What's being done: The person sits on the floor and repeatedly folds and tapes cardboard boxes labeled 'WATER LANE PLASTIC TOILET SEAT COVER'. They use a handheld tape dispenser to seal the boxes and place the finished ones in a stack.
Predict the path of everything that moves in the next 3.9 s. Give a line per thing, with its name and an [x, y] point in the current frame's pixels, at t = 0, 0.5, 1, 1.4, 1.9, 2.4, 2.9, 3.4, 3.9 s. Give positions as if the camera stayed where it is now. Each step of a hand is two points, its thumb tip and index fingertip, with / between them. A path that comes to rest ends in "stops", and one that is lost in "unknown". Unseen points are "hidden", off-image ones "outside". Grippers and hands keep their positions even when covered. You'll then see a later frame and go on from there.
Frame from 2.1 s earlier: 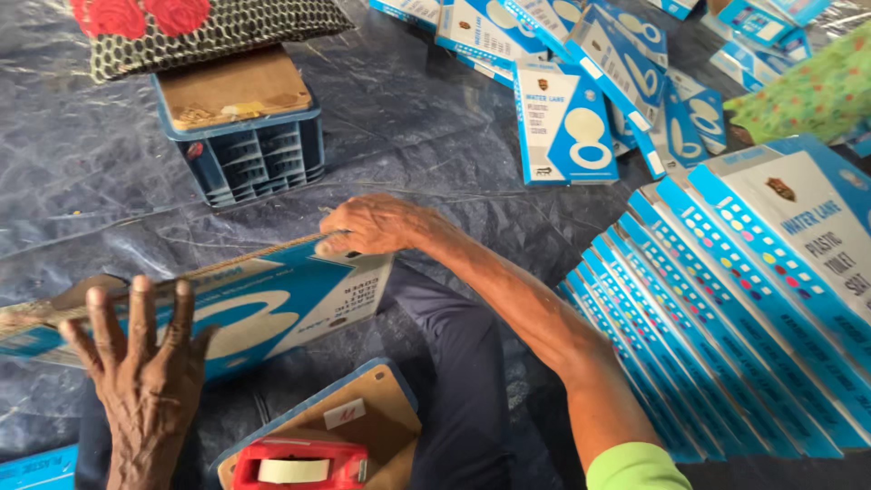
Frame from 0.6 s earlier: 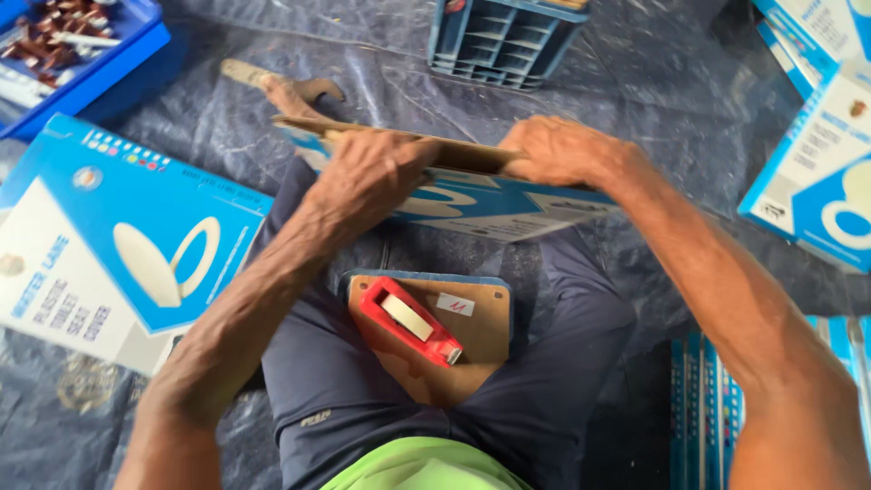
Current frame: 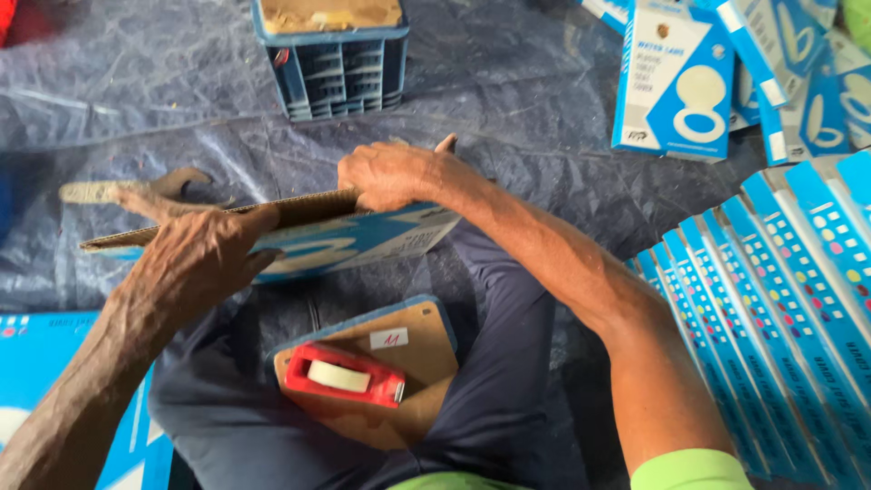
blue and white cardboard toilet seat cover box: [306, 238] [298, 259] [281, 247] [300, 234] [313, 238] [309, 232] [342, 259] [340, 259] [329, 243]
left hand: [271, 251]/[260, 229] [243, 240]/[236, 238] [241, 251]/[213, 256] [225, 262]/[213, 261] [240, 268]/[225, 270] [237, 269]/[232, 272] [218, 257]/[192, 233] [154, 277]/[166, 246] [156, 268]/[136, 235]
right hand: [365, 203]/[359, 202] [331, 220]/[346, 213] [336, 207]/[354, 196] [381, 190]/[400, 176] [392, 153]/[368, 160] [457, 196]/[431, 181] [434, 198]/[423, 183] [457, 197]/[448, 182] [454, 186]/[445, 173]

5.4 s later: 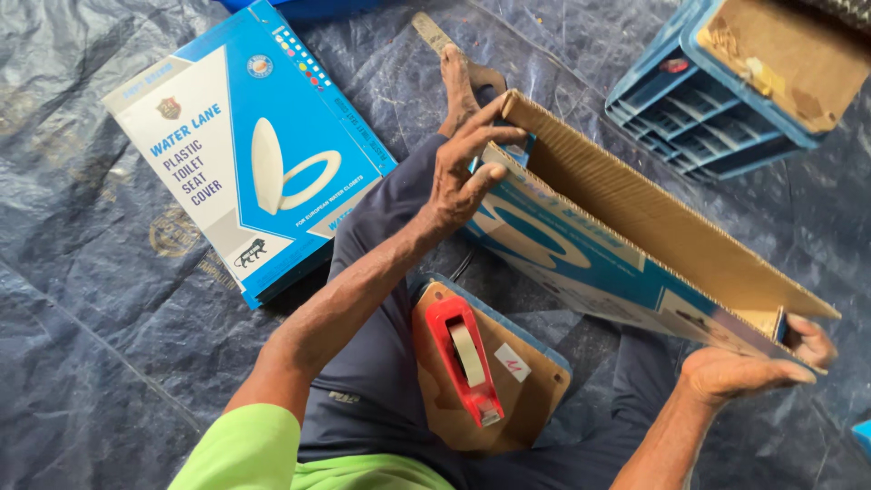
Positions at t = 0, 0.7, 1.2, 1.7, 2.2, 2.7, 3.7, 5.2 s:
blue and white cardboard toilet seat cover box: [633, 259] [631, 236] [634, 235] [627, 229] [605, 218] [608, 222] [641, 230] [590, 204]
left hand: [506, 171]/[522, 134] [532, 156]/[516, 141] [532, 135]/[518, 127] [517, 140]/[520, 86] [516, 126]/[520, 88] [525, 141]/[539, 101] [553, 208]/[616, 155] [648, 243]/[730, 253]
right hand: [813, 383]/[784, 331] [786, 354]/[784, 326] [794, 313]/[793, 319] [793, 296]/[851, 282] [656, 273]/[726, 236] [703, 249]/[739, 251] [694, 272]/[734, 283] [763, 256]/[790, 217]

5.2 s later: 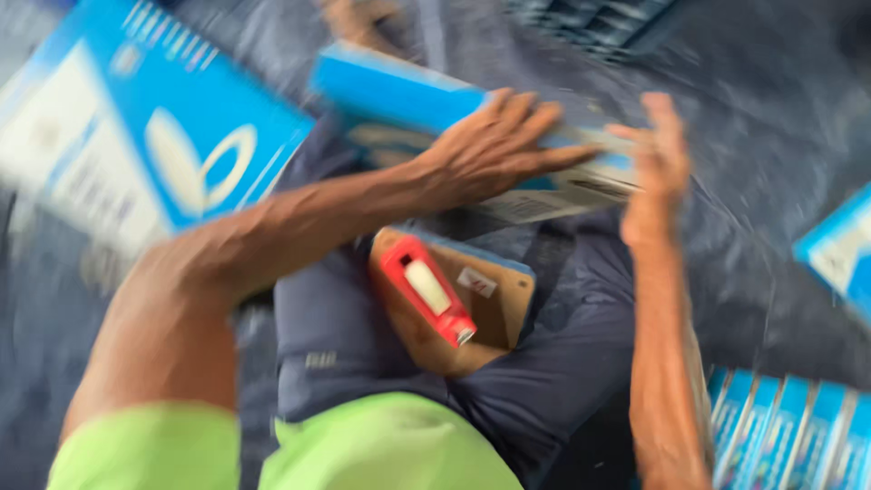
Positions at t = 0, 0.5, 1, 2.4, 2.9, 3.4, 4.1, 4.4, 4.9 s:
blue and white cardboard toilet seat cover box: [476, 143] [479, 156] [514, 170] [518, 149] [471, 147] [488, 163] [468, 165] [467, 163] [477, 176]
left hand: [537, 163]/[604, 149] [548, 172]/[598, 171] [396, 80]/[385, 42] [541, 165]/[577, 101] [524, 133]/[543, 85] [404, 65]/[384, 24] [405, 50]/[373, 16] [401, 41]/[376, 8] [385, 19]/outside
right hand: [639, 143]/[658, 99] [647, 167]/[649, 156] [658, 183]/[669, 168] [674, 154]/[687, 140] [626, 109]/[676, 72] [395, 158]/[357, 111] [387, 151]/[342, 120] [394, 140]/[355, 119] [411, 153]/[384, 92]

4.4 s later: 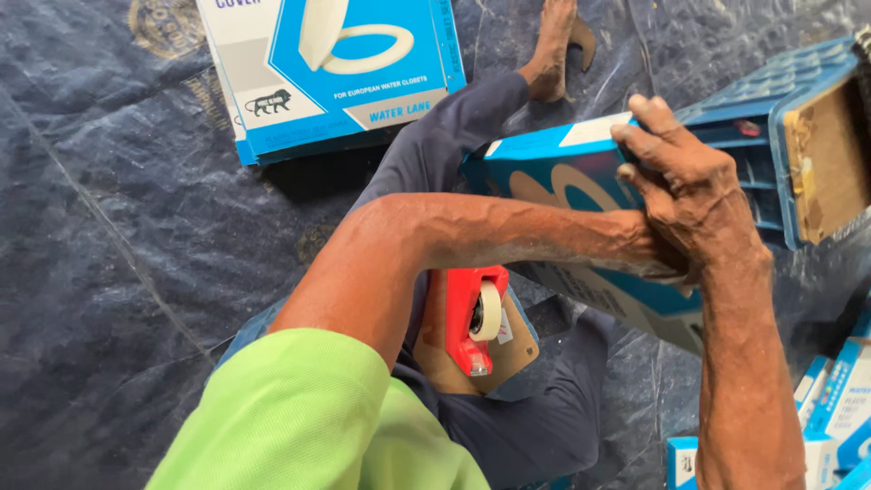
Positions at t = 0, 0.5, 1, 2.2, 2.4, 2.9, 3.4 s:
blue and white cardboard toilet seat cover box: [592, 218] [585, 231] [599, 234] [610, 238] [614, 239] [625, 209] [683, 242]
left hand: [603, 70]/[610, 26] [607, 41]/[615, 9] [618, 23]/[630, 5] [604, 117]/[621, 105] [621, 116]/[640, 99] [663, 247]/[706, 231] [694, 166]/[713, 123]
right hand: [618, 172]/[612, 128] [613, 190]/[641, 126] [616, 193]/[649, 142] [610, 172]/[643, 148] [614, 177]/[643, 134] [743, 228]/[796, 182] [703, 292]/[759, 274]

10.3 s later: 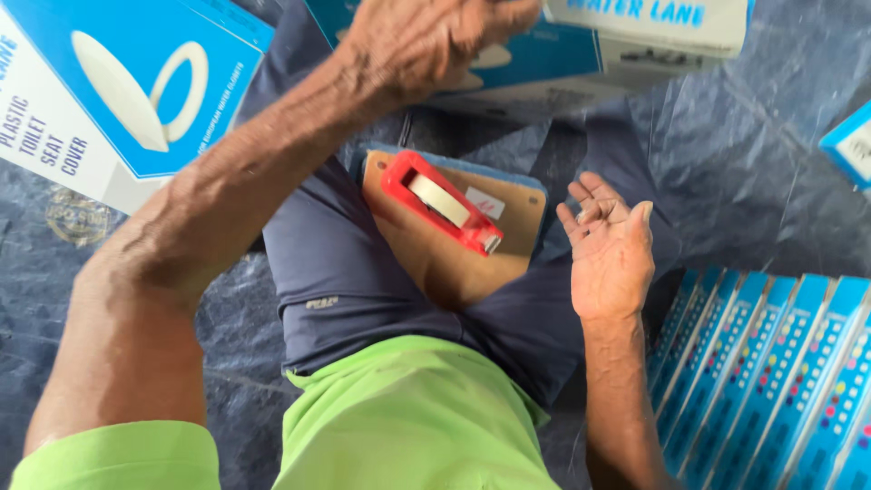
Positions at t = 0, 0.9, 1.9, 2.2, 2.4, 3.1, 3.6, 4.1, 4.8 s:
blue and white cardboard toilet seat cover box: hidden [515, 27] [533, 23] [548, 11] [561, 7] [494, 13] [479, 9] [481, 27] outside
strip of clear tape: [599, 211] [558, 60] [546, 57] [544, 21] [549, 6] hidden hidden hidden hidden
right hand: [652, 208]/[592, 198] [680, 27]/[565, 51] [546, 73]/[546, 76] [540, 37]/[576, 32] [542, 23]/[579, 30] [547, 79]/[584, 82] [510, 23]/outside outside [627, 69]/outside

